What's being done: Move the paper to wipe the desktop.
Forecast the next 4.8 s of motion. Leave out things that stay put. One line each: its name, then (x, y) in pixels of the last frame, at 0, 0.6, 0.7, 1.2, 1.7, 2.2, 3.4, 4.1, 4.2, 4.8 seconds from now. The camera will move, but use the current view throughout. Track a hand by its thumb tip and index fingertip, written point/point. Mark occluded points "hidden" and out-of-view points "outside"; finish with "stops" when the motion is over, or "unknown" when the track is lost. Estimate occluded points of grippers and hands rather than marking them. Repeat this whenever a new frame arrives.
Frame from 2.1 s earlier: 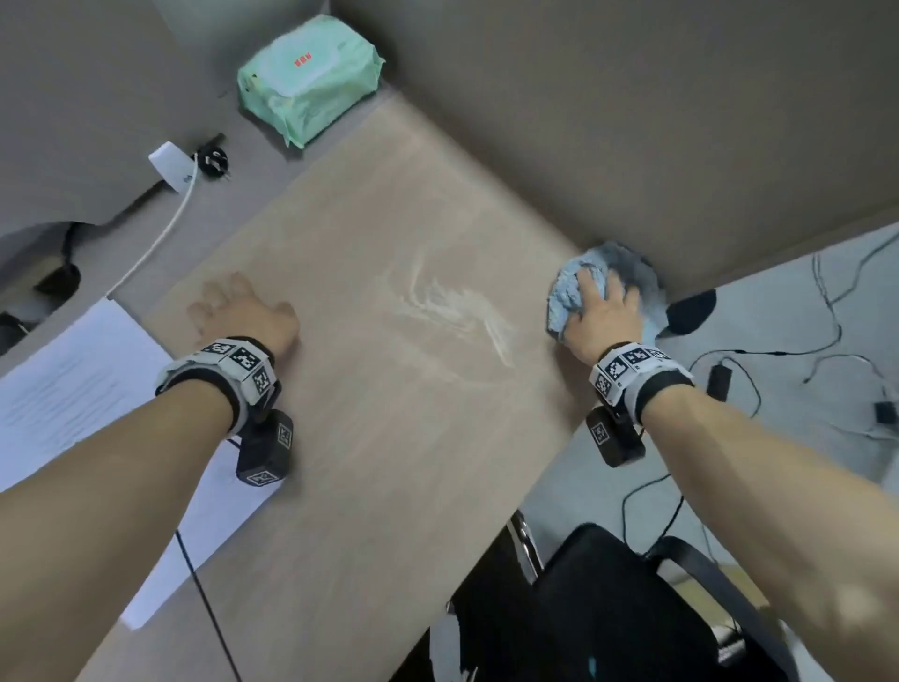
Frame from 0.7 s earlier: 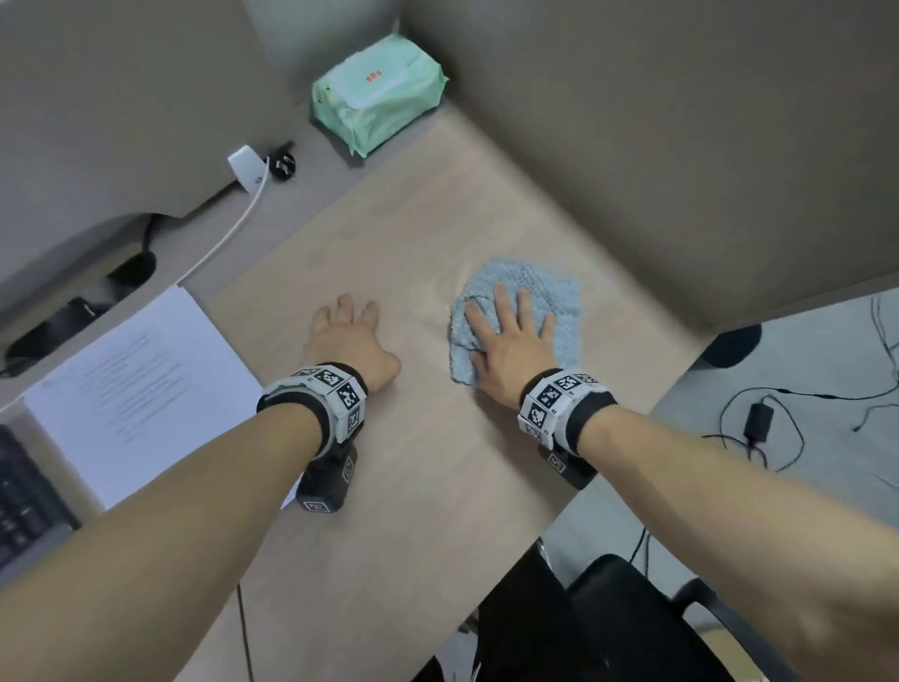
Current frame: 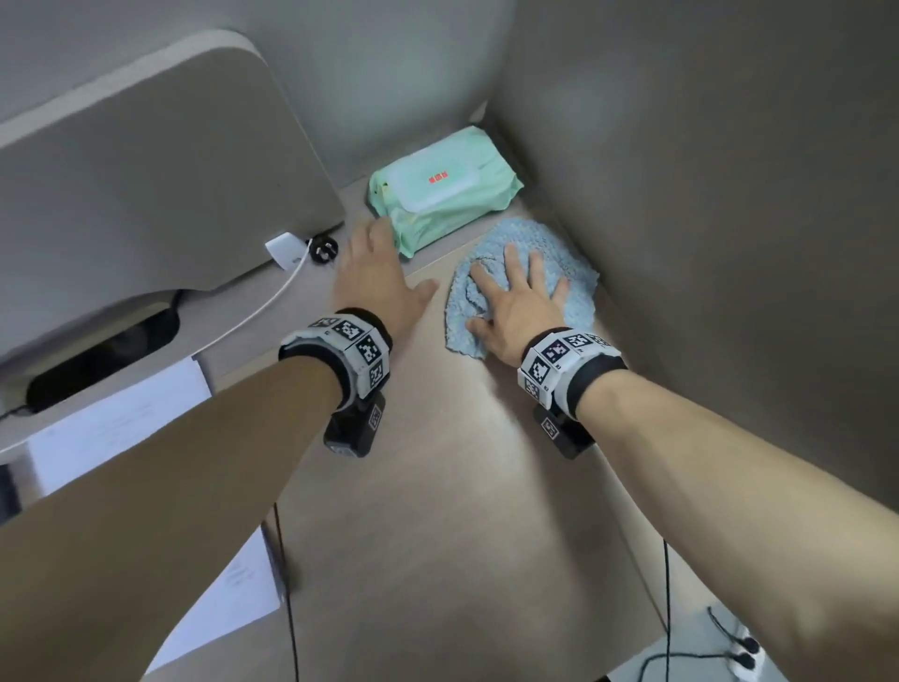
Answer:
light blue cloth: (521, 281) (520, 274) (522, 274) (425, 230) (430, 215) (531, 279) (528, 281) (422, 386) (379, 429) (362, 587)
green wet wipes pack: (444, 188) (445, 198) (424, 233) (277, 343) (280, 343) (371, 304) (448, 183) stops
left hand: (434, 279)/(385, 225) (432, 240)/(391, 187) (414, 271)/(369, 219) (260, 390)/(216, 347) (273, 388)/(221, 348) (351, 347)/(315, 307) (306, 378)/(322, 355) (228, 475)/(237, 436) (165, 503)/(171, 469) (72, 620)/(71, 624)
right hand: (472, 315)/(475, 264) (471, 310)/(476, 258) (472, 311)/(477, 259) (403, 290)/(374, 238) (411, 273)/(379, 225) (502, 329)/(486, 273) (492, 329)/(483, 272) (373, 445)/(369, 387) (333, 497)/(323, 436) (231, 529)/(262, 534)

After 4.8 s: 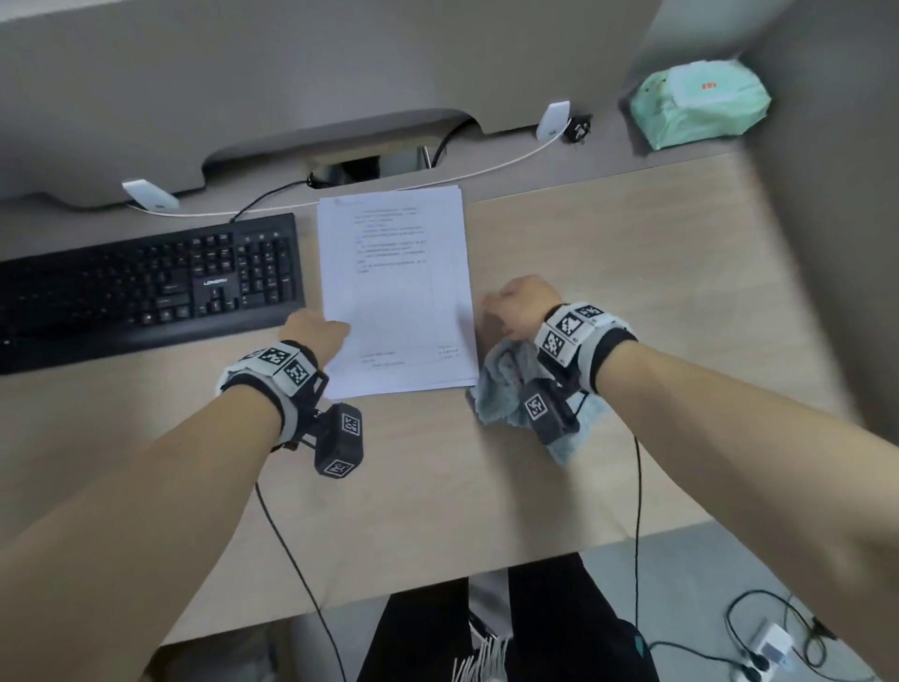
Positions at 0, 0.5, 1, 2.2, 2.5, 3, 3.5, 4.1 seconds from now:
stack of printed white paper: (398, 291) (393, 294) (466, 259) (689, 272) (683, 274) (687, 275) (685, 271) (726, 266)
left hand: (343, 329)/(334, 336) (344, 327)/(340, 338) (401, 271)/(393, 285) (634, 217)/(626, 220) (644, 203)/(649, 197) (650, 222)/(654, 221) (647, 236)/(656, 228) (392, 303)/(387, 287)
right hand: (481, 299)/(494, 316) (443, 312)/(445, 304) (520, 274)/(509, 261) (801, 270)/(791, 257) (803, 266)/(799, 252) (792, 267)/(804, 257) (766, 259)/(787, 239) (515, 394)/(525, 347)

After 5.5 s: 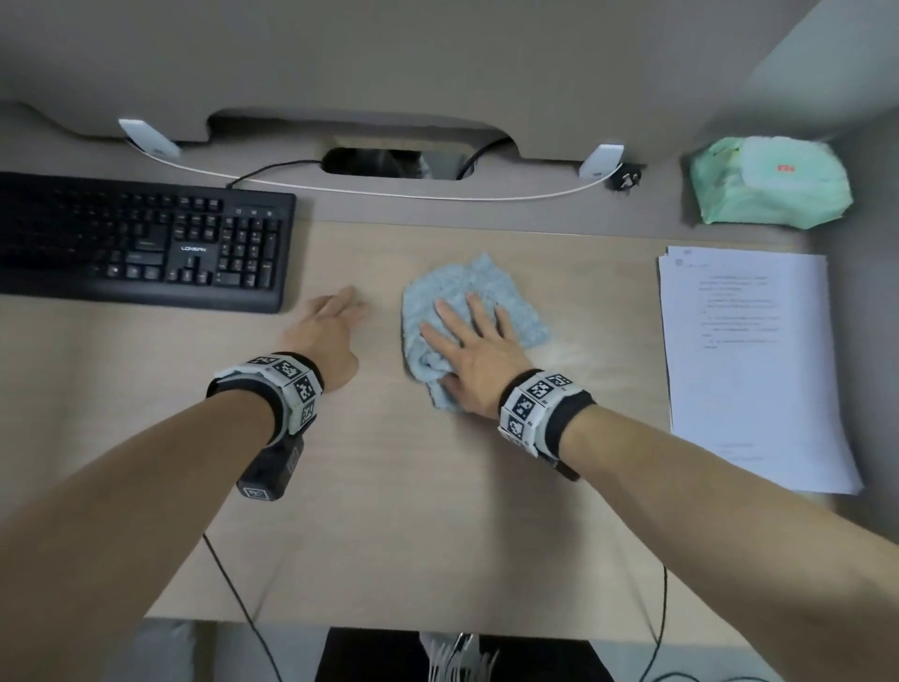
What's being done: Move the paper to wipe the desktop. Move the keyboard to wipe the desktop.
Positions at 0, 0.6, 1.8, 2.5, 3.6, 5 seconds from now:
light blue cloth: (468, 326) (377, 334) (316, 382) (243, 422) stops
black keyboard: (140, 242) (140, 242) (140, 242) (206, 245) (473, 281) (653, 312)
left hand: (332, 351)/(367, 299) (262, 370)/(290, 340) (105, 383)/(100, 331) outside (326, 243)/(297, 261) (319, 267)/(303, 274)
right hand: (443, 379)/(426, 324) (347, 390)/(333, 328) (277, 416)/(289, 360) (241, 240)/(294, 237) (619, 244)/(649, 281) (514, 280)/(540, 258)

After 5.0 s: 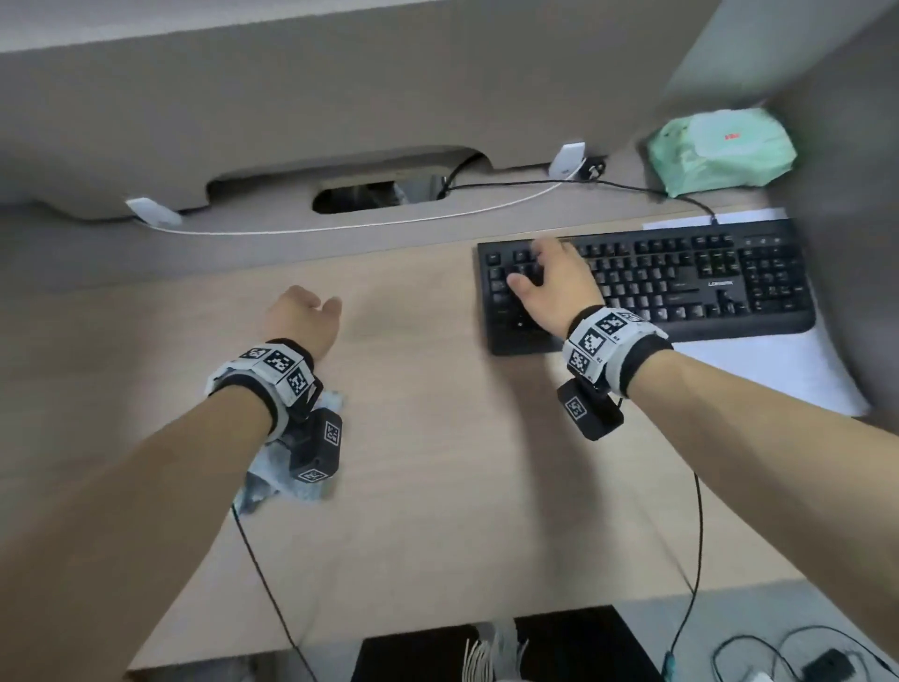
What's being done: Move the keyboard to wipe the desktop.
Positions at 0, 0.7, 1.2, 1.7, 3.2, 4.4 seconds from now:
light blue cloth: (288, 461) (280, 428) (333, 323) (411, 282) (141, 410) (56, 318)
black keyboard: (643, 285) (569, 284) stops
left hand: (334, 298)/(319, 307) (159, 413)/(154, 384) (153, 409)/(154, 378) (151, 386)/(132, 356) outside outside
right hand: (514, 277)/(533, 254) (265, 477)/(248, 440) (263, 388)/(308, 331) (372, 311)/(384, 274) (137, 445)/(90, 428) (46, 369)/(19, 329)

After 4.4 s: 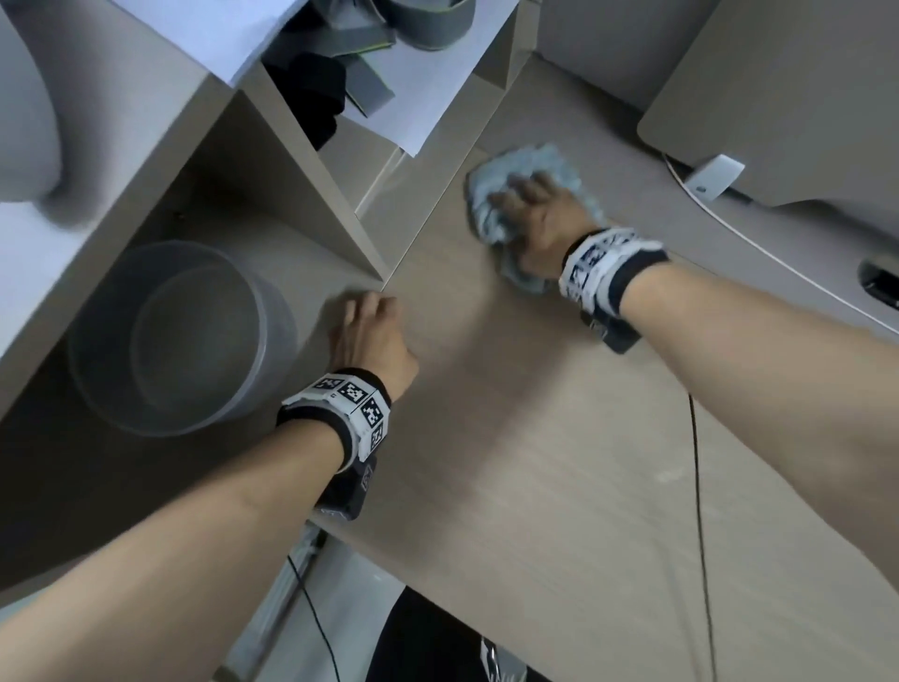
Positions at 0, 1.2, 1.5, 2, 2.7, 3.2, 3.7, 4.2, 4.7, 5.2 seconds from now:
light blue cloth: (528, 211) (636, 233) (757, 300) (816, 344) (631, 349) (519, 284) (462, 343) (384, 461) (384, 433) (414, 421)
left hand: (391, 351)/(396, 321) (442, 318)/(444, 265) (449, 319)/(442, 268) (446, 315)/(438, 271) (376, 396)/(373, 350) (301, 510)/(291, 467) (290, 530)/(291, 482) (276, 543)/(288, 499) (327, 538)/(330, 501) (844, 531)/(811, 493)
right hand: (505, 260)/(493, 199) (596, 252)/(617, 199) (687, 296)/(754, 267) (753, 333)/(812, 314) (588, 380)/(598, 315) (495, 340)/(477, 278) (437, 399)/(417, 339) (389, 489)/(366, 431) (448, 472)/(465, 414) outside

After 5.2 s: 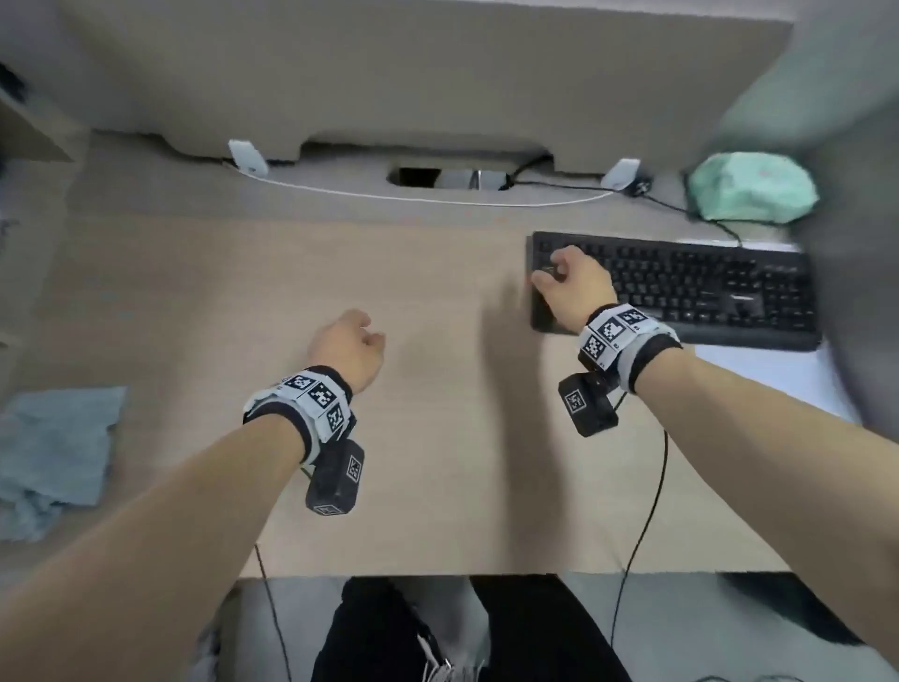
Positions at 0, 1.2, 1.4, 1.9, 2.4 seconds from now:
black keyboard: (674, 291) (566, 292) (477, 282) (264, 266) (270, 264)
left hand: (375, 336)/(367, 326) (470, 269)/(438, 274) (367, 259)/(342, 269) (90, 239)/(85, 259) (92, 245)/(94, 239)
right hand: (534, 275)/(551, 261) (710, 255)/(743, 282) (612, 239)/(656, 255) (344, 217)/(407, 229) (334, 219)/(382, 243)

